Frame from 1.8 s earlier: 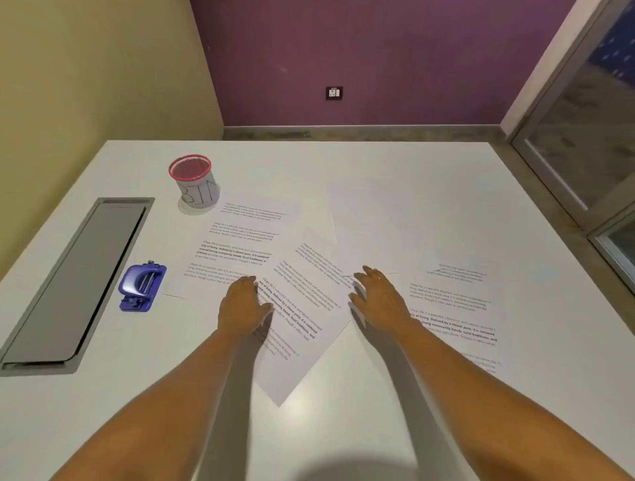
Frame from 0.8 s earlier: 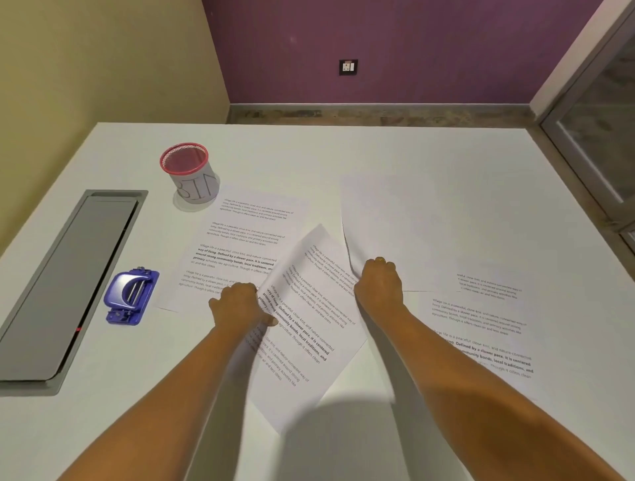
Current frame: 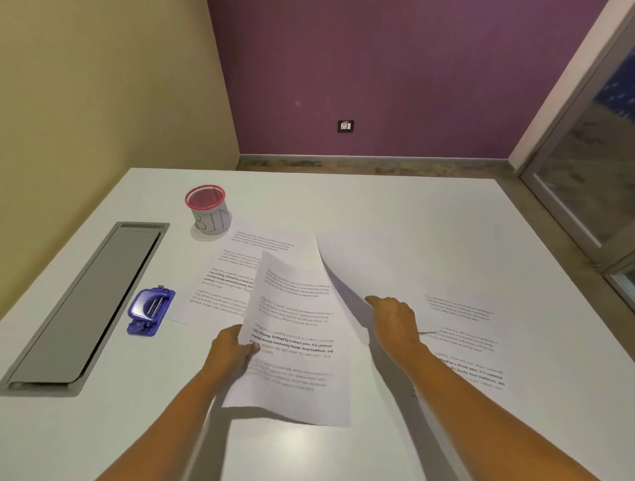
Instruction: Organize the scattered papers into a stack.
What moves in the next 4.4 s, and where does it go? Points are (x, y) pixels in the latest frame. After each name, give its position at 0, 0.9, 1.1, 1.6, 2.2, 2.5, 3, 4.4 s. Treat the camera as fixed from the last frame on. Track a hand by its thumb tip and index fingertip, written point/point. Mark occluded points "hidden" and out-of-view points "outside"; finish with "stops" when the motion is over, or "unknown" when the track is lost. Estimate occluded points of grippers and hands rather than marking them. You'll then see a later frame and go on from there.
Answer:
printed paper sheet: (293, 337) (295, 355) (310, 375) (257, 411) (258, 421) (241, 417) (243, 424) hidden
printed paper sheet: (372, 276) (318, 216) (325, 246) (305, 348) (304, 358) (315, 343) (307, 361) (267, 377)
printed paper sheet: (459, 347) (459, 347) (459, 347) (459, 347) (459, 347) (459, 347) (451, 352) (332, 327)
left hand: (256, 349)/(254, 339) (255, 364)/(258, 345) (253, 349)/(261, 338) (244, 346)/(260, 339) (268, 334)/(278, 321) (269, 345)/(280, 331) (263, 365)/(268, 349) (265, 342)/(282, 334)
right hand: (390, 318)/(369, 311) (385, 287)/(385, 284) (390, 307)/(390, 313) (366, 362)/(382, 368) (383, 365)/(385, 376) (446, 395)/(454, 384) (467, 400)/(514, 410) (366, 368)/(389, 333)

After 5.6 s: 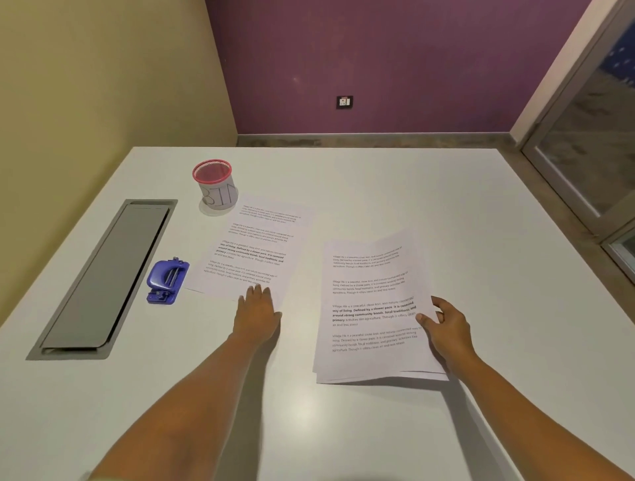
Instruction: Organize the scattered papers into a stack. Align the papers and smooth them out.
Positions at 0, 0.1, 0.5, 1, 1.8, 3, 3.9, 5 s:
printed paper sheet: (252, 249) (252, 249) (255, 250) (286, 273) (341, 301) (353, 303) (361, 253) (363, 255)
left hand: (278, 309)/(265, 292) (280, 304)/(265, 290) (267, 311)/(267, 308) (290, 297)/(301, 304) (392, 340)/(389, 319) (313, 293)/(316, 269) (318, 264)/(318, 251) (322, 256)/(322, 244)
right hand: (418, 315)/(425, 298) (417, 314)/(423, 298) (412, 313)/(420, 299) (413, 309)/(411, 298) (408, 300)/(396, 289) (397, 284)/(395, 269) (397, 266)/(401, 258) (399, 254)/(405, 244)

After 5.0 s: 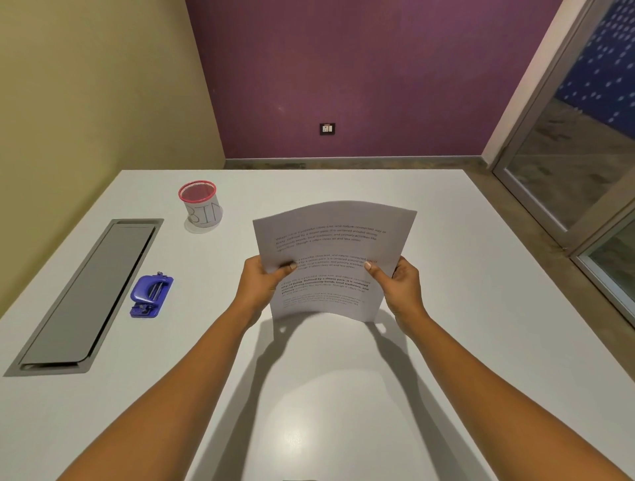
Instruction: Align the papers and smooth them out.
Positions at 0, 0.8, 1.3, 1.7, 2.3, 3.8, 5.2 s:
printed paper sheet: (330, 260) (329, 259) (320, 257) (294, 238) (325, 243) (323, 279) (318, 256)
left hand: (296, 264)/(295, 252) (296, 264)/(296, 254) (284, 255)/(283, 248) (272, 258)/(265, 248) (256, 266)/(249, 246) (263, 284)/(261, 271) (268, 277)/(263, 265)
right hand: (366, 260)/(370, 251) (364, 265)/(367, 254) (367, 271)/(378, 254) (356, 292)/(357, 296) (397, 273)/(402, 272) (383, 273)/(387, 268) (361, 285)/(360, 283)

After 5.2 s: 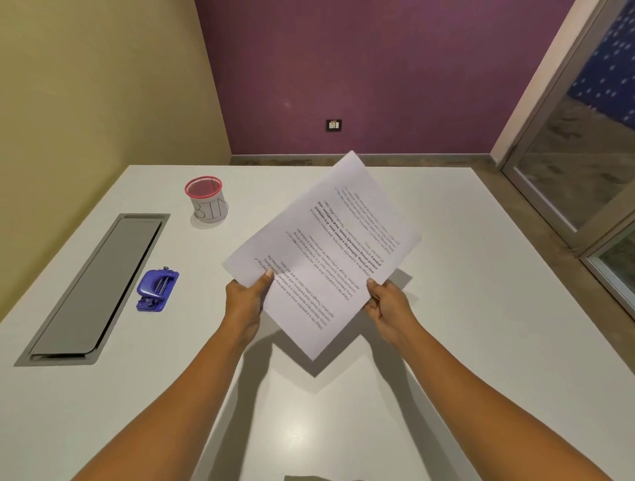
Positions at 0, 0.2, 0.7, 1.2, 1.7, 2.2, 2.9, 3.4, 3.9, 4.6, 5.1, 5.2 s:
printed paper sheet: (322, 253) (335, 242) (342, 233) (329, 247) (333, 250) (331, 250) (306, 239) (310, 240) (324, 277) (322, 272) (320, 274) (317, 269)
left hand: (272, 273)/(267, 262) (281, 278)/(274, 264) (287, 279)/(287, 264) (294, 251)/(292, 240) (300, 253)/(298, 240) (299, 257)/(296, 243) (279, 253)/(272, 242) (268, 260)/(261, 244) (264, 282)/(262, 270) (258, 275)/(258, 266) (260, 274)/(263, 270) (261, 275)/(264, 272)
right hand: (366, 283)/(364, 281) (379, 271)/(377, 262) (387, 259)/(384, 247) (378, 261)/(375, 253) (376, 265)/(375, 253) (371, 264)/(374, 255) (368, 298)/(375, 291) (376, 285)/(377, 279) (398, 279)/(398, 274) (391, 275)/(391, 266) (397, 276)/(408, 267) (397, 283)/(408, 275)

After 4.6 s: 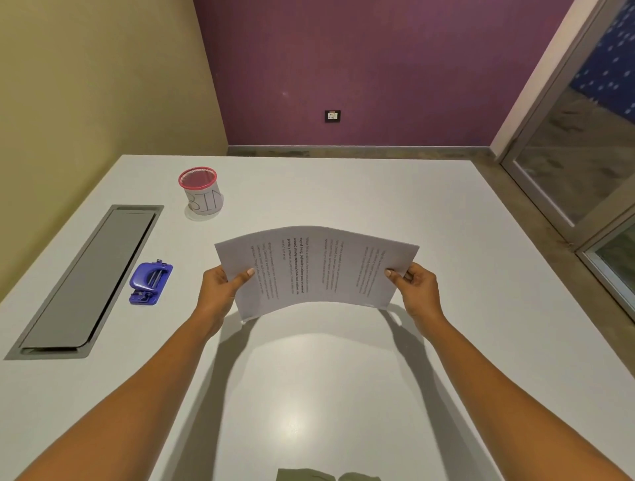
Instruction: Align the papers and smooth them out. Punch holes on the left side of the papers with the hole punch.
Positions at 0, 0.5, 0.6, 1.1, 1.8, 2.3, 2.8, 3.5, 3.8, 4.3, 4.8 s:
printed paper sheet: (317, 266) (316, 268) (313, 263) (309, 262) (325, 289) (321, 293) (315, 291) (329, 288) (332, 288) (323, 287) (318, 282)
blue hole punch: (150, 282) (150, 282) (150, 282) (150, 282) (150, 282) (150, 275) (148, 275) (194, 282) (230, 290) (250, 290) (250, 290)
left hand: (252, 269)/(252, 259) (254, 268)/(257, 264) (256, 269)/(259, 266) (267, 285)/(262, 279) (250, 298)/(251, 292) (141, 277)/(148, 274) (149, 274)/(138, 280) (194, 276)/(189, 276) (226, 285)/(226, 286) (248, 286)/(251, 287) (249, 285)/(249, 283)
right hand: (388, 270)/(388, 261) (394, 271)/(405, 261) (394, 277)/(405, 270) (345, 301)/(338, 306) (366, 308)/(366, 296) (363, 308)/(360, 297) (354, 307)/(352, 296) (370, 306)/(369, 292) (379, 304)/(376, 289) (373, 303)/(368, 287) (369, 292)/(364, 275)

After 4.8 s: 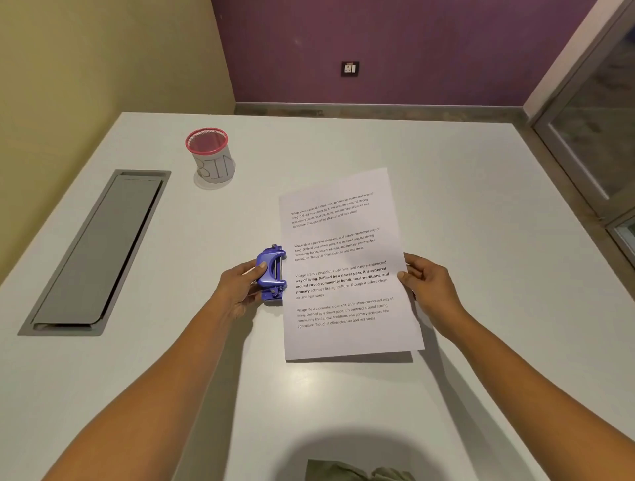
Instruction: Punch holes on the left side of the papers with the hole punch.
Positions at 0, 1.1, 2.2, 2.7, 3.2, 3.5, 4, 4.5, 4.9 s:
printed paper sheet: (342, 263) (338, 270) (336, 272) stops
blue hole punch: (271, 274) (286, 261) (287, 256) (287, 255) (288, 254) (288, 254) (290, 254) (289, 260) (289, 262)
left hand: (267, 264)/(266, 261) (284, 251)/(264, 250) (277, 247)/(276, 245) (277, 248)/(276, 245) (276, 247)/(277, 248) (274, 248)/(278, 252) (283, 226)/(271, 220) (294, 223)/(283, 210) (290, 224)/(284, 211)
right hand: (400, 276)/(394, 257) (390, 284)/(385, 269) (385, 274)/(377, 277) (373, 260)/(379, 246) (337, 263)/(353, 243) stops

